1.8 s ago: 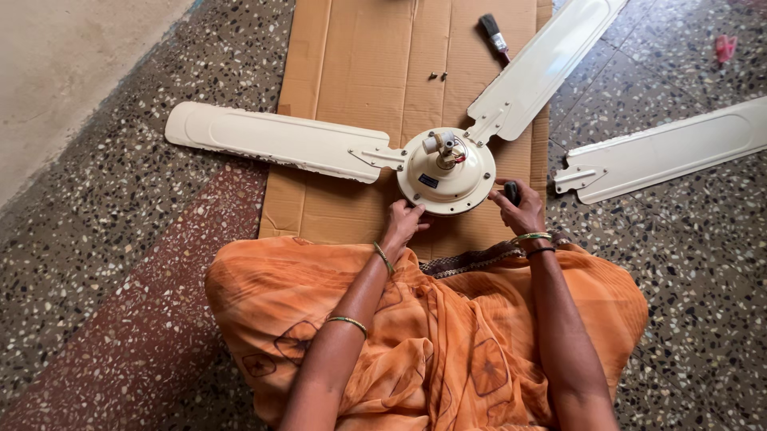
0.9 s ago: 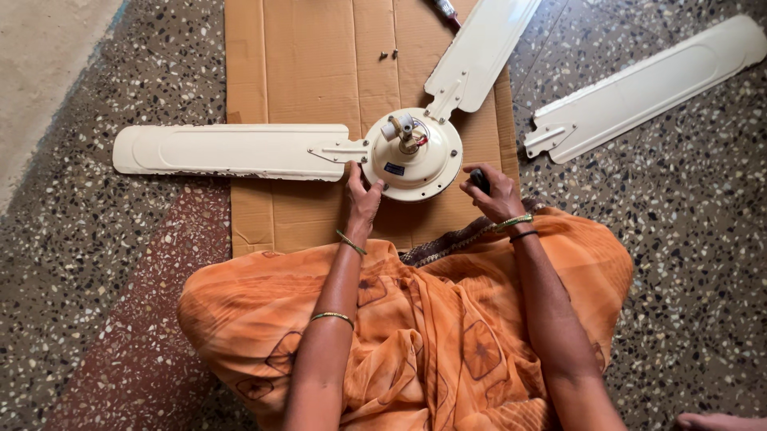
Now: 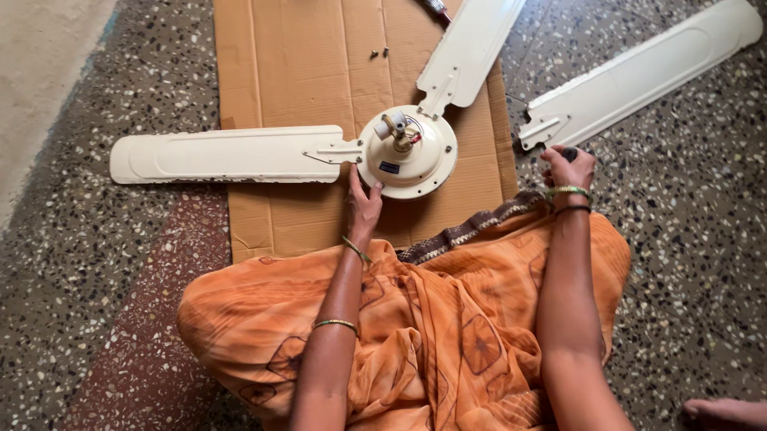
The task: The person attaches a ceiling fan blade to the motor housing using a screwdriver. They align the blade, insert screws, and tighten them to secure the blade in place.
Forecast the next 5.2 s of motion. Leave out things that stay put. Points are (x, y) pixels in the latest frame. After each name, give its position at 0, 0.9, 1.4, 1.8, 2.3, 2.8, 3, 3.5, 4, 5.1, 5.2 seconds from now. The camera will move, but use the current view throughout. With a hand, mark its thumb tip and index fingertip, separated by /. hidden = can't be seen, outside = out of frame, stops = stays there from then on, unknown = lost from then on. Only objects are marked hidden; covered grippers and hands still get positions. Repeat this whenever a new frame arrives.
single white fan blade: (642, 74) (647, 75) (653, 66) (666, 7) (372, 60) (214, 208) (173, 208) (150, 237) (101, 240) (152, 190) (155, 192)
white fan motor with two blades: (406, 151) (406, 151) (406, 151) (406, 151) (406, 151) (406, 151) (406, 151) (406, 151) (406, 151) (387, 162) (390, 162)
black-handled screwdriver: (568, 154) (529, 183) (551, 160) (570, 157) (531, 254) (553, 335) (496, 375) (459, 200) hidden (453, 160) (453, 160)
brown cardboard sheet: (357, 108) (357, 108) (357, 108) (357, 108) (357, 108) (357, 108) (357, 108) (357, 108) (357, 108) (357, 108) (338, 135)
left hand: (378, 183)/(353, 164) (361, 180)/(358, 193) (358, 180)/(365, 202) (366, 176)/(376, 186) (285, 182)/(317, 121) (230, 230)/(233, 228) (187, 244)/(189, 251) (150, 269)/(142, 252) (150, 270)/(144, 253) (155, 259)/(148, 242) (153, 257)/(146, 242)
right hand: (547, 154)/(550, 151) (529, 141)/(533, 148) (562, 118)/(560, 126) (532, 131)/(542, 147) (494, 243)/(509, 231) (522, 330)/(525, 321) (496, 383)/(498, 367) (459, 235)/(453, 233) (455, 200)/(455, 190) (429, 173)/(434, 158) (431, 172)/(434, 158)

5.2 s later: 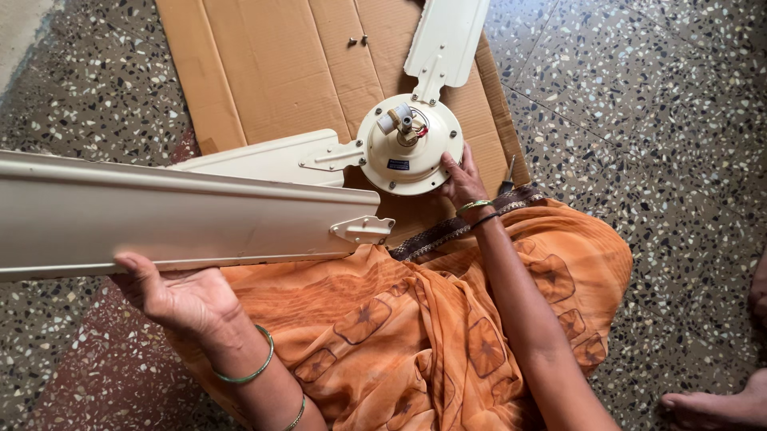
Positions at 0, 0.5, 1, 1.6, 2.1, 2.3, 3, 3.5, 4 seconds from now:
single white fan blade: (144, 215) (137, 213) (145, 200) (137, 185) (146, 168) (180, 117) (650, 93) (623, 136) (620, 169)
brown cardboard sheet: (345, 96) (335, 96) (334, 97) (332, 108) stops
left hand: (122, 259)/(107, 231) (127, 260)/(112, 226) (158, 254)/(142, 227) (178, 246)/(168, 227) (206, 241)/(203, 221) (248, 208)/(245, 202) (378, 171)/(386, 160) (427, 204)/(428, 197) (446, 220)/(443, 212)
right hand: (446, 154)/(449, 136) (442, 138)/(443, 119) (446, 133)/(444, 116) (442, 124)/(442, 106) (449, 133)/(470, 109) (425, 226)/(408, 187) (637, 132)/(643, 120) (608, 157)/(610, 151) (595, 182)/(600, 183)

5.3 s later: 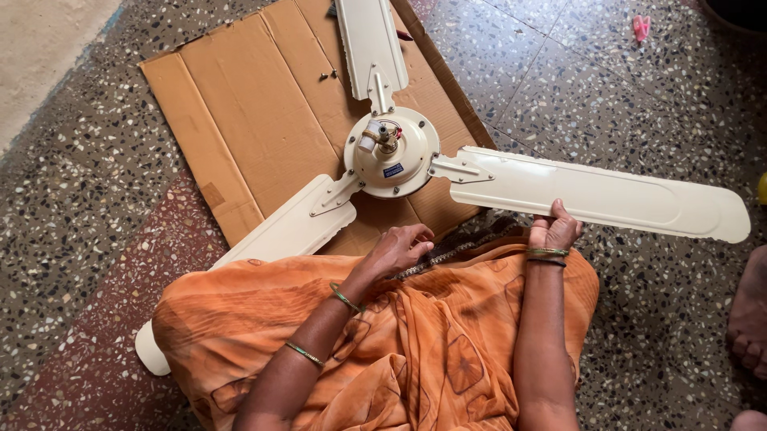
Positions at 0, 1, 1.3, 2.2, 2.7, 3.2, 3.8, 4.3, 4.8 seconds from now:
single white fan blade: (593, 195) (592, 198) (578, 198) (569, 202) (575, 185) stops
left hand: (430, 245)/(428, 236) (333, 140)/(322, 126) (330, 102)/(320, 81) (311, 91)/(310, 88) (370, 153)/(371, 149) (424, 163)/(427, 158) (433, 144)/(433, 132) (438, 144)/(440, 137) (442, 140)/(441, 136)

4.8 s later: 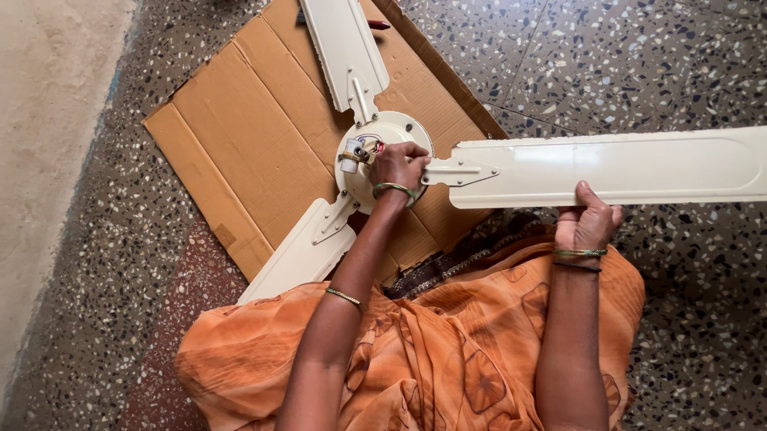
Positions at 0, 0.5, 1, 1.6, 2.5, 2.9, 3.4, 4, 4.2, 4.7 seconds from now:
left hand: (427, 159)/(426, 155) (427, 158)/(427, 148) (427, 157)/(427, 146) (426, 157)/(427, 146) (427, 155)/(425, 151) (427, 158)/(427, 157) (430, 165)/(429, 160) (426, 164)/(424, 158) (395, 174)/(399, 173) (410, 211)/(405, 200)

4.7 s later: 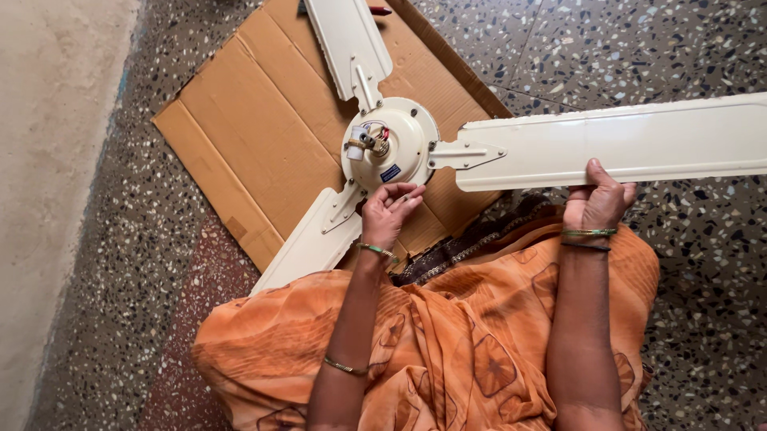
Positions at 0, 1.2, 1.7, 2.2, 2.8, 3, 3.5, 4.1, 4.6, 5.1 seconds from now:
single white fan blade: (614, 144) (615, 157) (618, 157) (620, 153) (623, 153) (626, 152) (628, 152) (632, 153) (646, 159) (661, 172)
left hand: (415, 199)/(409, 188) (418, 184)/(415, 177) (428, 169)/(426, 162) (431, 167)/(431, 159) (436, 166)/(434, 160) (437, 168)/(436, 164) (441, 174)/(442, 165) (438, 174)/(435, 168) (458, 178)/(477, 173) (468, 163)/(482, 170)
right hand: (596, 162)/(621, 154) (601, 173)/(628, 173) (599, 175)/(627, 169) (598, 174)/(628, 168) (601, 173)/(625, 172) (602, 173)/(627, 171) (605, 171)/(630, 174) (606, 171)/(631, 172) (600, 177)/(631, 161) (610, 182)/(633, 172)

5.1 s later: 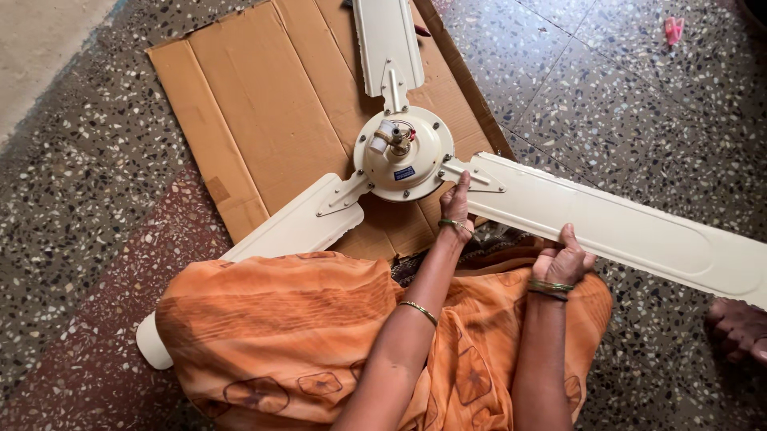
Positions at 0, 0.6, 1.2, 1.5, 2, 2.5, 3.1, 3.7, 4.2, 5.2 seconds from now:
single white fan blade: (611, 227) (609, 242) (626, 211) (620, 207) (623, 208) (623, 204) (623, 204) (623, 205) (624, 211) (627, 202)
left hand: (464, 173)/(471, 183) (466, 170)/(465, 195) (472, 175)/(485, 171) (471, 172)/(485, 168) (476, 170)/(486, 173) (472, 173)/(486, 170) (469, 173)/(484, 167) (473, 173)/(484, 166) (482, 168)/(493, 169) (484, 173)/(493, 173)
right hand: (570, 224)/(586, 222) (500, 267)/(495, 257) (449, 173)/(448, 164) (436, 182)/(437, 164) (439, 172)/(437, 166) (440, 167)/(443, 165) (443, 168)/(450, 168) (440, 171)/(441, 166) (452, 158)/(450, 154) (442, 166)/(443, 165)

